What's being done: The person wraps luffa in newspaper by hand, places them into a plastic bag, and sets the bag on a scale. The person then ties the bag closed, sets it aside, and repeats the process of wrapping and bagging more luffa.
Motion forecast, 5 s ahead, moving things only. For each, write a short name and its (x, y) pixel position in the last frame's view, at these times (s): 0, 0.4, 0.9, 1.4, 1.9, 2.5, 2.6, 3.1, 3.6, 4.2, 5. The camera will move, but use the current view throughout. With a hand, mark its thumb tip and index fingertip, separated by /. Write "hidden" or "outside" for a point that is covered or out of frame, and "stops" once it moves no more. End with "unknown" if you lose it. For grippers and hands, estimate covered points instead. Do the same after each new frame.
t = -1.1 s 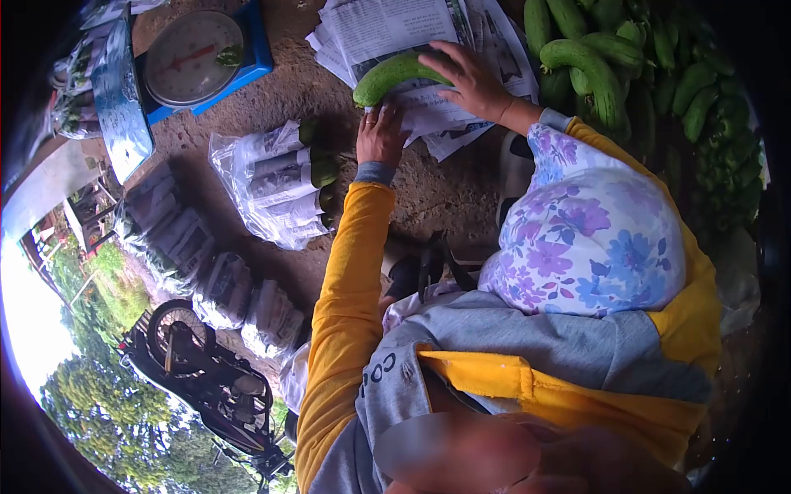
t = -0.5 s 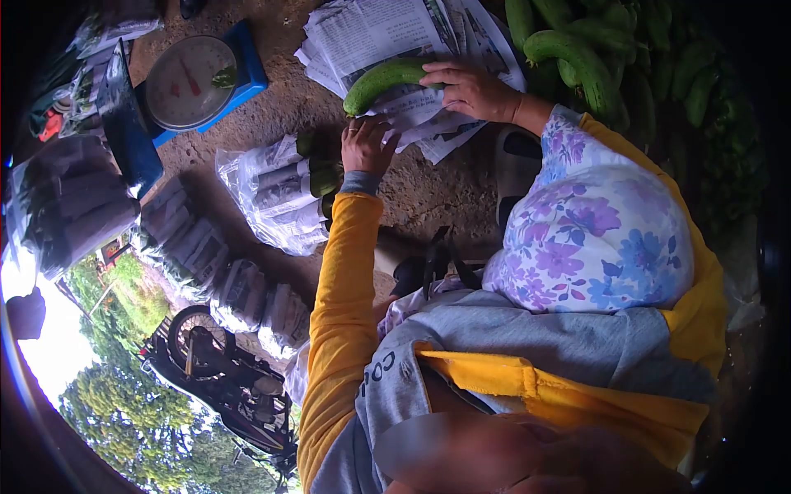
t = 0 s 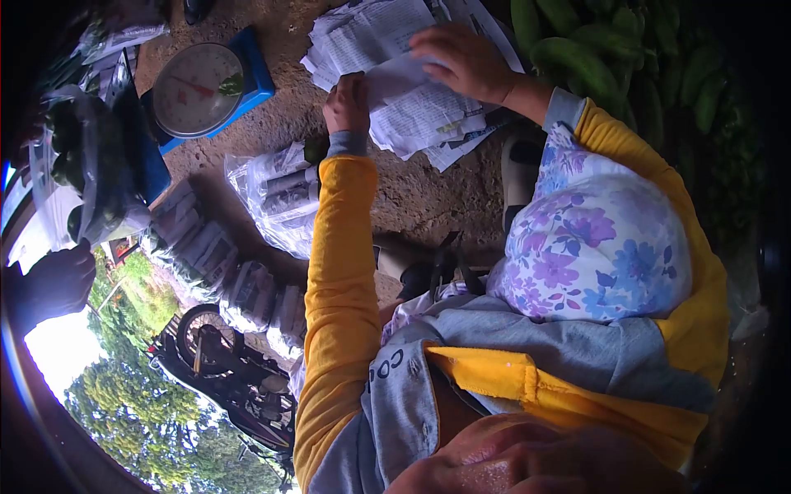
curved green luffa: hidden hidden hidden (318, 185) (281, 171) (272, 176) hidden hidden hidden hidden hidden
newspaper sheet with dark print: (393, 74) (370, 58) (358, 75) (318, 184) (292, 156) (270, 174) (265, 179) hidden hidden hidden hidden
clear plastic bag of wrapped luffa: (277, 200) (277, 200) (277, 200) (277, 200) (277, 200) (271, 216) (268, 210) (279, 200) stops
left hand: (363, 80)/(360, 77) (362, 69)/(354, 66) (339, 110)/(341, 106) (300, 179)/(310, 159) (267, 187)/(266, 180) (255, 194)/(244, 188) (266, 189)/(254, 184) (297, 159)/(261, 144) (405, 151)/(388, 119) (415, 134)/(404, 102) (396, 155)/(385, 138)
right hand: (428, 69)/(425, 64) (390, 82)/(387, 75) (379, 88)/(367, 70) (325, 184)/(297, 151) (303, 185)/(293, 157) (280, 192)/(273, 175) (279, 195)/(274, 181) (568, 31)/(560, 13) unknown

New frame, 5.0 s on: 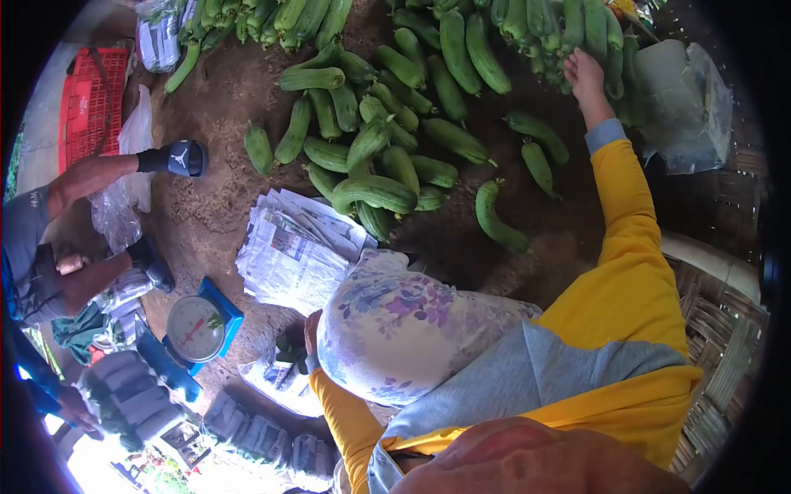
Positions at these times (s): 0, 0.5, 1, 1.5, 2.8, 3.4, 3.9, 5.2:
long green luffa: hidden hidden (264, 267) (287, 284) hidden (250, 361) (246, 450) hidden
white newspaper sheet: (290, 257) (290, 257) (290, 257) (310, 278) (294, 284) (258, 337) (238, 419) hidden
left hand: (329, 321)/(318, 313) (339, 315)/(324, 301) (337, 304)/(315, 291) (326, 310)/(306, 299) (272, 289)/(268, 288) (241, 359)/(239, 351) (246, 464)/(236, 452) (327, 402)/(310, 406)
right hand: (572, 44)/(574, 45) (561, 33)/(553, 34) (298, 260)/(302, 254) (304, 267)/(289, 255) (288, 287)/(281, 288) (251, 358)/(241, 350) (251, 449)/(236, 444) (273, 416)/(261, 409)

